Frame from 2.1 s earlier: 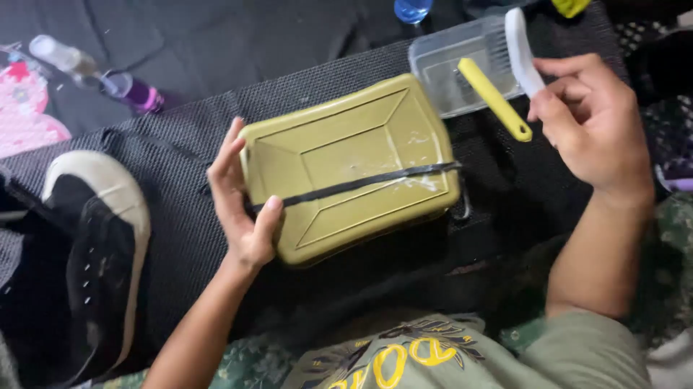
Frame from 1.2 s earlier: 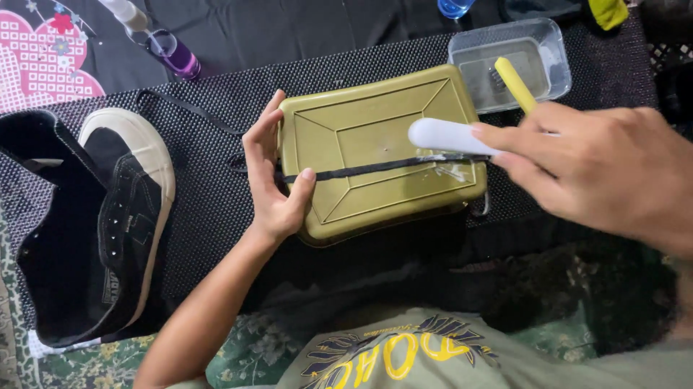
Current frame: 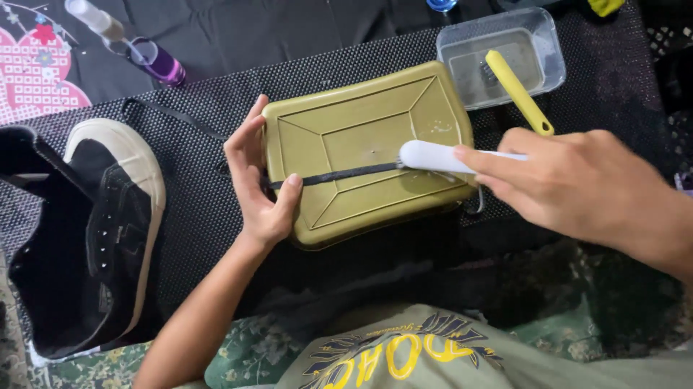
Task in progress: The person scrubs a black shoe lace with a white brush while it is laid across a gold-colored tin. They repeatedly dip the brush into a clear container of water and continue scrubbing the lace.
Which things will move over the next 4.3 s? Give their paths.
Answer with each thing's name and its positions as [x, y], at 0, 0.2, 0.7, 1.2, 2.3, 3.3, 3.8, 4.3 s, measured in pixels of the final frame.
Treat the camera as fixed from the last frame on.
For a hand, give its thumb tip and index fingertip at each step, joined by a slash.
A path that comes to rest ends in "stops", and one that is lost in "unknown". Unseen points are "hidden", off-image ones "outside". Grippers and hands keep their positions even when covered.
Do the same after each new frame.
white scrub brush: [449, 159] [370, 160] [427, 156] [427, 167] [365, 171] [441, 161] [371, 177] [386, 169]
black shoelace: [325, 177] [312, 180] [323, 180] [323, 181] [307, 180] [323, 182] [312, 183] [320, 182]
right hand: [496, 173]/[463, 143] [420, 179]/[382, 150] [475, 176]/[438, 143] [472, 186]/[438, 153] [411, 186]/[377, 158] [490, 180]/[459, 145] [415, 194]/[380, 166] [442, 192]/[395, 159]

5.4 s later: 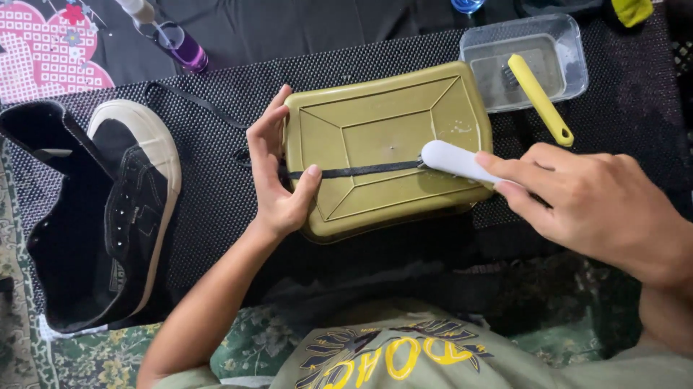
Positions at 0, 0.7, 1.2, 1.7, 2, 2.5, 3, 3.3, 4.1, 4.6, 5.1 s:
white scrub brush: [471, 164] [454, 164] [452, 167] [411, 170] [451, 155] [445, 165] [394, 178] [455, 160] [400, 168] [456, 157] [440, 168]
right hand: [517, 186]/[487, 155] [500, 182]/[470, 152] [497, 189]/[467, 156] [454, 188]/[420, 155] [504, 174]/[464, 138] [494, 189]/[455, 153] [442, 197]/[405, 170] [510, 181]/[469, 143] [449, 191]/[406, 159] [502, 178]/[472, 146] [487, 189]/[452, 152]

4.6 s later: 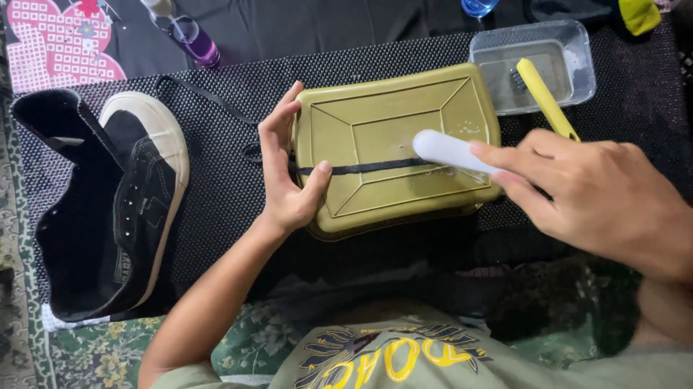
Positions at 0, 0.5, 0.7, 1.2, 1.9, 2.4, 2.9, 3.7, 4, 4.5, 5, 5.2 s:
white scrub brush: [466, 155] [449, 165] [458, 151] [454, 166] [479, 162] [407, 167] [396, 157] [390, 178] [464, 166] [442, 164] [387, 170] [461, 165]
black shoelace: [351, 170] [352, 169] [353, 167] [351, 169] [352, 168] [344, 170] [345, 170] [335, 173] [353, 170] [353, 169] [334, 169] [354, 168]
right hand: [511, 176]/[482, 144] [496, 187]/[462, 150] [501, 171]/[477, 144] [498, 188]/[465, 152] [516, 186]/[491, 151] [450, 188]/[415, 153] [437, 178]/[400, 144] [438, 197]/[399, 166] [503, 182]/[479, 156] [482, 184]/[453, 152] [428, 186]/[397, 160] [501, 185]/[472, 152]

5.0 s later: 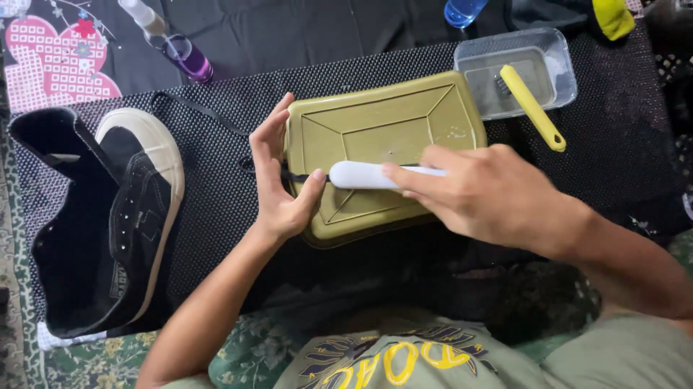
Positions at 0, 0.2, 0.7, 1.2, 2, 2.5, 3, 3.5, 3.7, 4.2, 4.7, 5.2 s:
white scrub brush: [378, 176] [451, 170] [389, 171] [412, 159] [377, 171] [473, 156] [459, 168] [402, 175] [441, 174] [457, 171] [374, 166] [406, 161]
black shoelace: [327, 177] [346, 175] [334, 177] [346, 176] [300, 178] [347, 175] [347, 174] [341, 178] [345, 174] [339, 171] [319, 171] [334, 171]
left hand: [322, 173]/[288, 112] [323, 173]/[289, 112] [323, 173]/[289, 112] [323, 173]/[290, 115] [324, 173]/[290, 114] [323, 173]/[294, 115] [324, 172]/[294, 113] [323, 175]/[293, 116] [321, 175]/[296, 118] [307, 172]/[287, 117] stops
right hand: [418, 190]/[387, 166] [490, 188]/[460, 156] [430, 188]/[397, 159] [455, 184]/[420, 153] [419, 190]/[385, 162] [516, 174]/[491, 145] [501, 191]/[471, 154] [447, 194]/[411, 164] [487, 196]/[449, 163] [497, 188]/[470, 163] [418, 183]/[383, 155] [457, 186]/[414, 150]

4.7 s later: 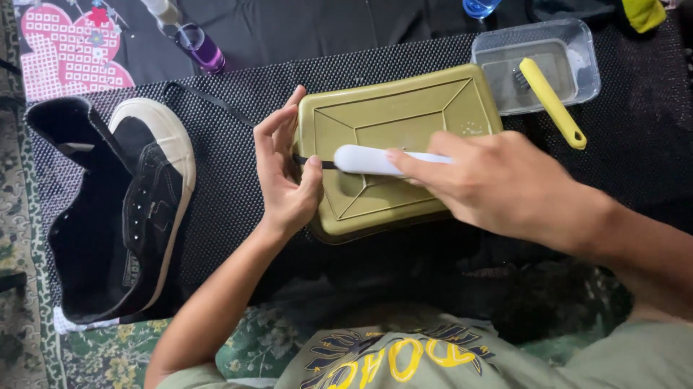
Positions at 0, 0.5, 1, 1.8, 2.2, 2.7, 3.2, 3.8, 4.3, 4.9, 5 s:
white scrub brush: [384, 161] [417, 157] [481, 162] [412, 156] [459, 162] [402, 166] [459, 147] [514, 158] [415, 172] [385, 167] [404, 168]
black shoelace: [328, 165] [343, 166] [346, 164] [344, 167] [347, 165] [337, 176] [349, 168] [349, 168] [345, 170] [330, 171] [341, 171]
right hand: [429, 179]/[394, 150] [470, 183]/[425, 145] [524, 183]/[503, 152] [459, 184]/[419, 148] [510, 188]/[474, 152] [445, 184]/[410, 153] [509, 172]/[474, 145] [557, 179]/[535, 145] [462, 192]/[423, 159] [430, 184]/[395, 159] [448, 187]/[413, 161]

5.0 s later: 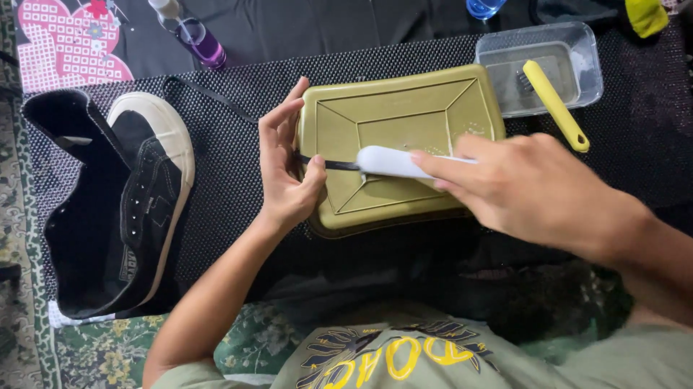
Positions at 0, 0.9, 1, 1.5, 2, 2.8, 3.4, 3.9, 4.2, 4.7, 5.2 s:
white scrub brush: [406, 163] [484, 160] [482, 156] [399, 162] [402, 162] [444, 158] [435, 156] [558, 89] [537, 82] [532, 83] [586, 67]
black shoelace: [343, 165] [353, 162] [353, 163] [337, 164] [337, 164] [356, 162] [354, 158] [365, 156] stops
left hand: [318, 166]/[303, 106] [317, 164]/[301, 105] [317, 164]/[301, 104] [314, 165]/[311, 106] outside/[473, 380] [336, 156]/[311, 79] [330, 155]/[307, 79] [338, 154]/[315, 76] stops
right hand: [450, 183]/[415, 156] [531, 183]/[495, 144] [535, 180]/[499, 141] [438, 181]/[407, 152] [440, 183]/[410, 150] [487, 182]/[454, 145] [480, 178]/[445, 146] [574, 118]/[570, 77] [558, 110]/[554, 73] [550, 109]/[548, 74] [600, 103]/[604, 58]

